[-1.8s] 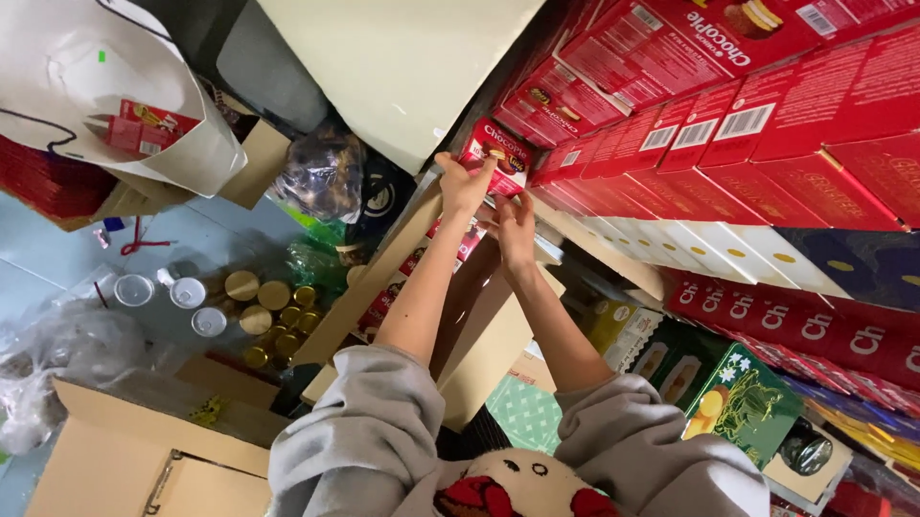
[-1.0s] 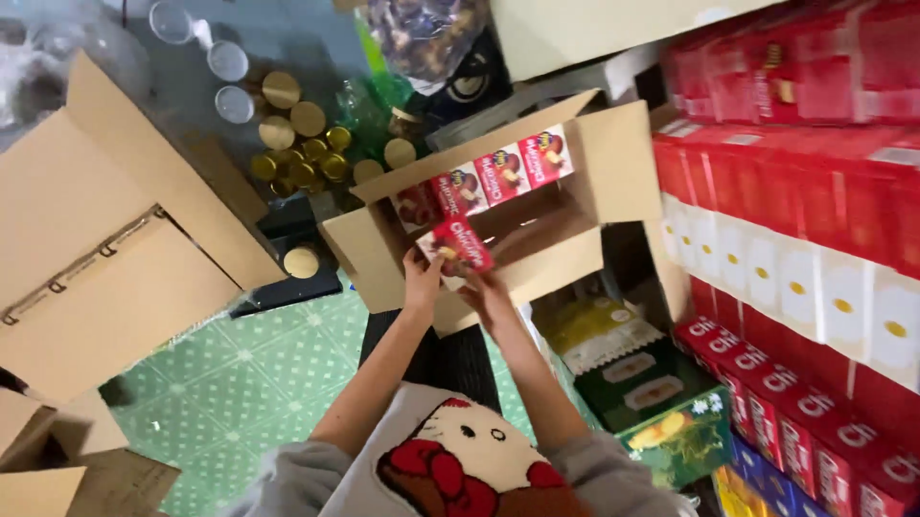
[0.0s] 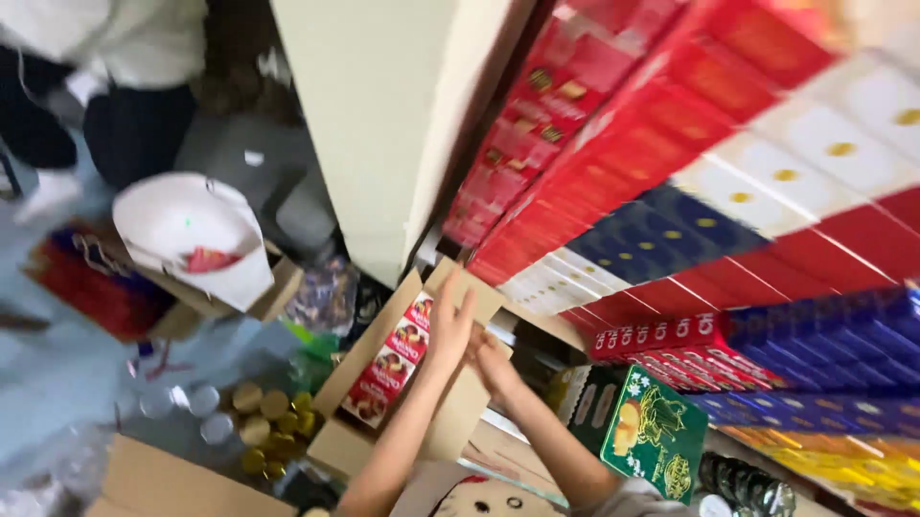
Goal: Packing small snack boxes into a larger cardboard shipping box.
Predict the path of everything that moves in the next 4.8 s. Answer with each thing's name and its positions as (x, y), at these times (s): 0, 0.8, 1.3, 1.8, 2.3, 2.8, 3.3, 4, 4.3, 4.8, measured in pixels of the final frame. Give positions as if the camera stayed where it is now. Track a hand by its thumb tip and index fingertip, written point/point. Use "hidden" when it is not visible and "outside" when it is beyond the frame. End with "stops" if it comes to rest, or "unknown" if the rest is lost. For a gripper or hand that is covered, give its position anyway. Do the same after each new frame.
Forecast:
red ChocoPie snack box: hidden (625, 18) outside (597, 24) (553, 197) (459, 352) (452, 334) (457, 329) stops
left hand: (473, 290)/(457, 265) outside outside outside (488, 192)/(458, 124) (458, 381)/(443, 345) (435, 379)/(433, 374) (459, 297)/(448, 273) (508, 109)/(494, 71) (560, 20)/(539, 22)
right hand: (466, 332)/(453, 325) (553, 331)/(535, 317) (607, 78)/(624, 22) unknown

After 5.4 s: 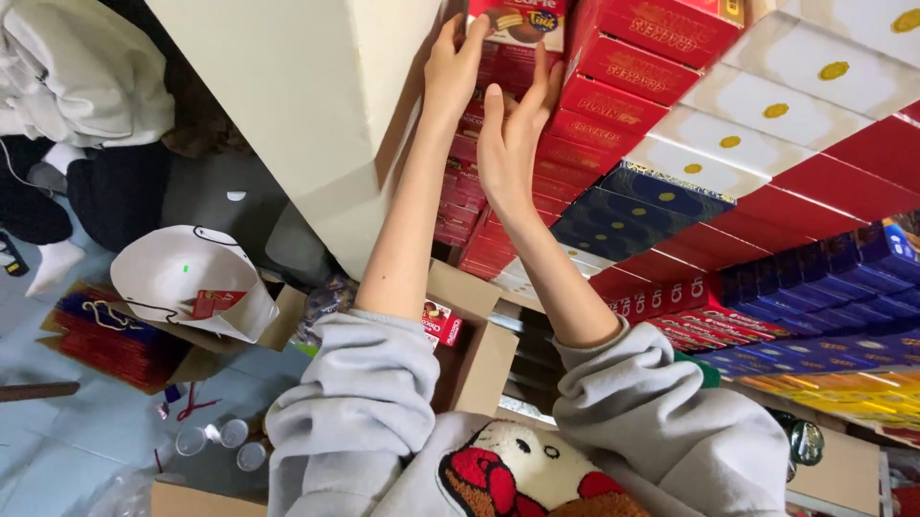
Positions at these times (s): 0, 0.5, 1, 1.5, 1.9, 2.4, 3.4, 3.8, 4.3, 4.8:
red ChocoPie snack box: (516, 20) (499, 20) (449, 338) (462, 329) stops
red ChocoPie snack box: hidden hidden hidden hidden hidden (509, 61) (477, 167) (451, 374) (450, 355) (445, 352)
left hand: (481, 18)/(458, 8) (459, 33)/outside (459, 360)/(428, 332) (461, 351)/(443, 325) (454, 333)/(447, 323) (457, 140)/(445, 111) (459, 196)/(420, 151) (458, 385)/(436, 358) (448, 376)/(440, 355) (443, 356)/(441, 345)
right hand: (495, 89)/(544, 47) (480, 82)/(532, 29) (480, 363)/(486, 325) (459, 330)/(460, 328) (456, 323)/(472, 319) (480, 193)/(499, 149) (496, 268)/(526, 211) (458, 390)/(469, 362) (451, 367)/(455, 361) (444, 344)/(440, 345)

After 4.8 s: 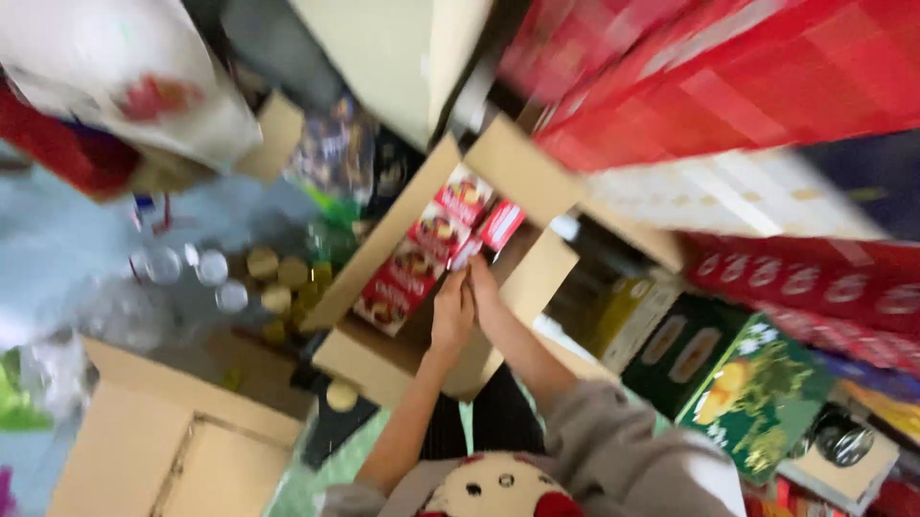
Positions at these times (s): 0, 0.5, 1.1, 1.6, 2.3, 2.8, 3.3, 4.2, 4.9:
red ChocoPie snack box: hidden outside outside outside hidden outside (816, 460) (511, 313) (450, 302)
red ChocoPie snack box: hidden hidden hidden hidden hidden outside (690, 59) (479, 270) (477, 266)
left hand: (464, 282)/(466, 264) outside outside outside outside outside (617, 138)/outside (457, 272)/(480, 242) (428, 292)/(441, 286)
right hand: (468, 255)/(462, 252) (733, 219)/(678, 135) (686, 258)/(640, 215) (721, 268)/(691, 205) unknown

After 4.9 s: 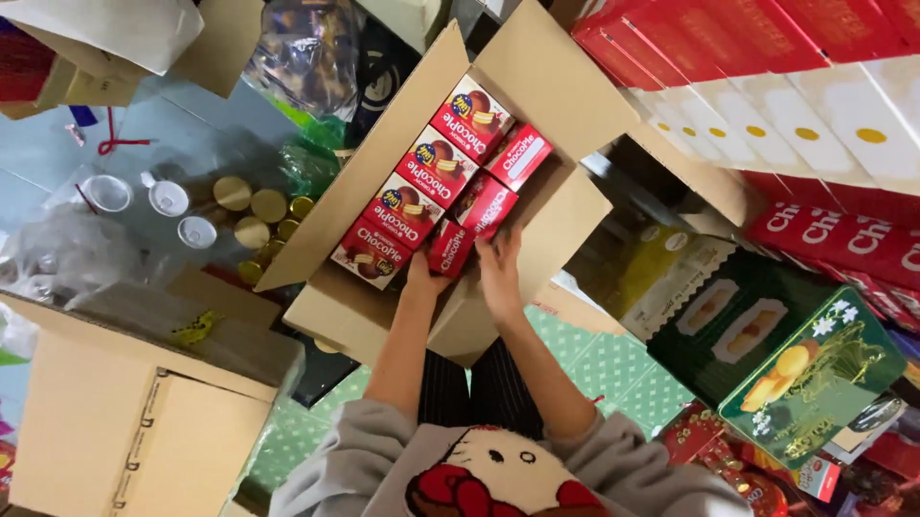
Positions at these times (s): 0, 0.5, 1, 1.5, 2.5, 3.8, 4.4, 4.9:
red ChocoPie snack box: (450, 248) (443, 242) (471, 287) (607, 515) hidden hidden hidden hidden
red ChocoPie snack box: hidden hidden outside outside (552, 325) (468, 239) (449, 246) (449, 246)
left hand: (423, 234)/(440, 226) (420, 235)/(440, 221) (523, 211)/(497, 170) unknown
right hand: (481, 237)/(519, 217) (482, 207)/(492, 202) (525, 257)/(482, 233) outside/(879, 352) (622, 406)/(630, 318) (520, 247)/(483, 235) (772, 328)/(703, 269) (746, 312)/(676, 258)

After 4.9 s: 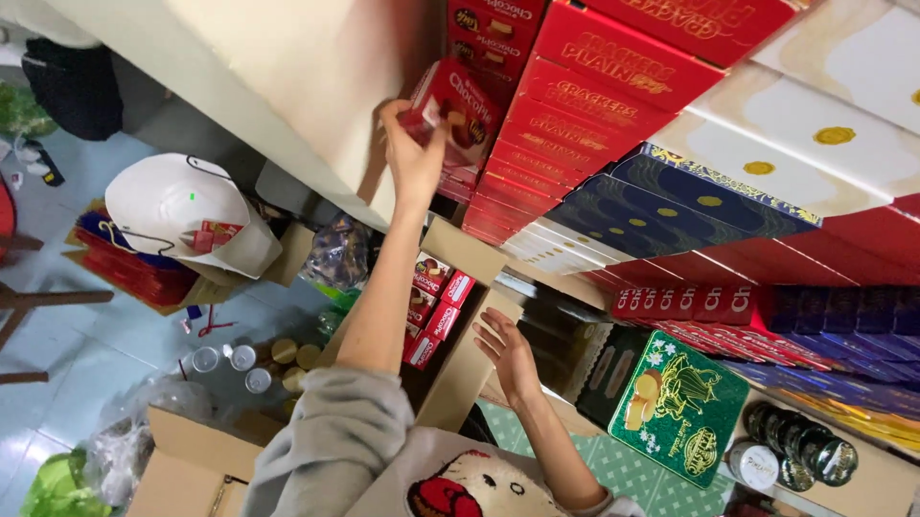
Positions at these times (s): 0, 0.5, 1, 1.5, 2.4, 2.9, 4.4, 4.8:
red ChocoPie snack box: (453, 112) (415, 368) (413, 384) (407, 377) stops
red ChocoPie snack box: hidden hidden hidden hidden (469, 124) (473, 127) (349, 290) (330, 305)
red ChocoPie snack box: hidden hidden hidden hidden hidden hidden (465, 142) (404, 181)
left hand: (445, 126)/(411, 100) (418, 392)/(393, 363) (404, 403)/(392, 383) (407, 394)/(398, 379) (370, 211)/(375, 210) (456, 142)/(447, 140) (372, 311)/(345, 286) (361, 320)/(324, 301)
right hand: (506, 323)/(489, 311) (443, 363)/(440, 356) (407, 398)/(404, 397) (399, 366)/(391, 373) (482, 347)/(470, 338) (481, 363)/(466, 358) (431, 169)/(466, 105) (384, 215)/(414, 146)

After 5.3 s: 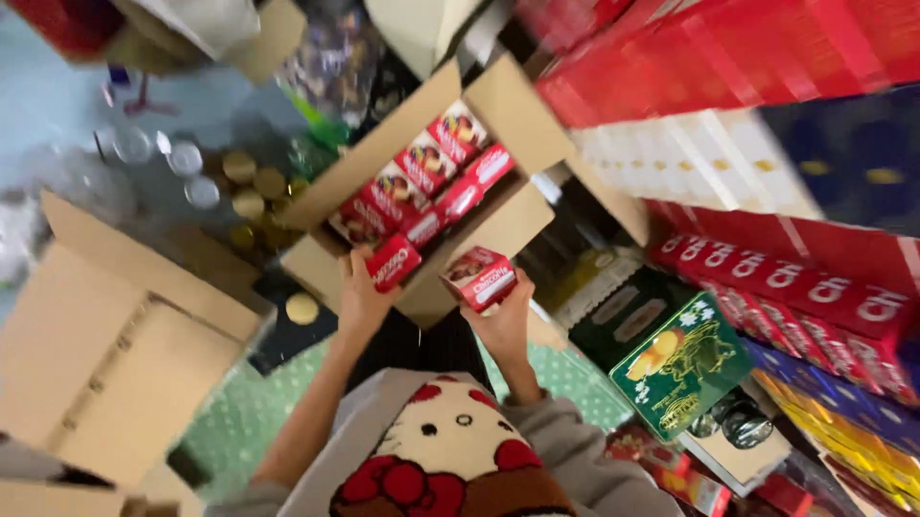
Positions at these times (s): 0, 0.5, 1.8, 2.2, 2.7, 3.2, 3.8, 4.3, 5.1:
red ChocoPie snack box: (391, 263) (395, 255) (393, 250) (393, 256) (406, 251) stops
red ChocoPie snack box: (480, 279) (435, 285) (415, 269) (430, 234) (461, 137) (469, 127) (498, 125) (472, 119) (471, 137)
red ChocoPie snack box: hidden hidden hidden hidden hidden outside outside (437, 150) (416, 188)
left hand: (398, 288)/(369, 252) (393, 280)/(376, 244) (389, 260)/(370, 227) (385, 247)/(377, 236) (452, 165)/(443, 153) (467, 149)/(463, 134) outside (418, 165)/(392, 135) (399, 174)/(391, 171)
right hand: (462, 303)/(513, 265) (424, 309)/(461, 268) (395, 294)/(426, 236) (427, 247)/(464, 212) (471, 161)/(487, 146) (531, 219)/(534, 199) (543, 222)/(535, 197) (457, 151)/(495, 113) (453, 160)/(502, 127)

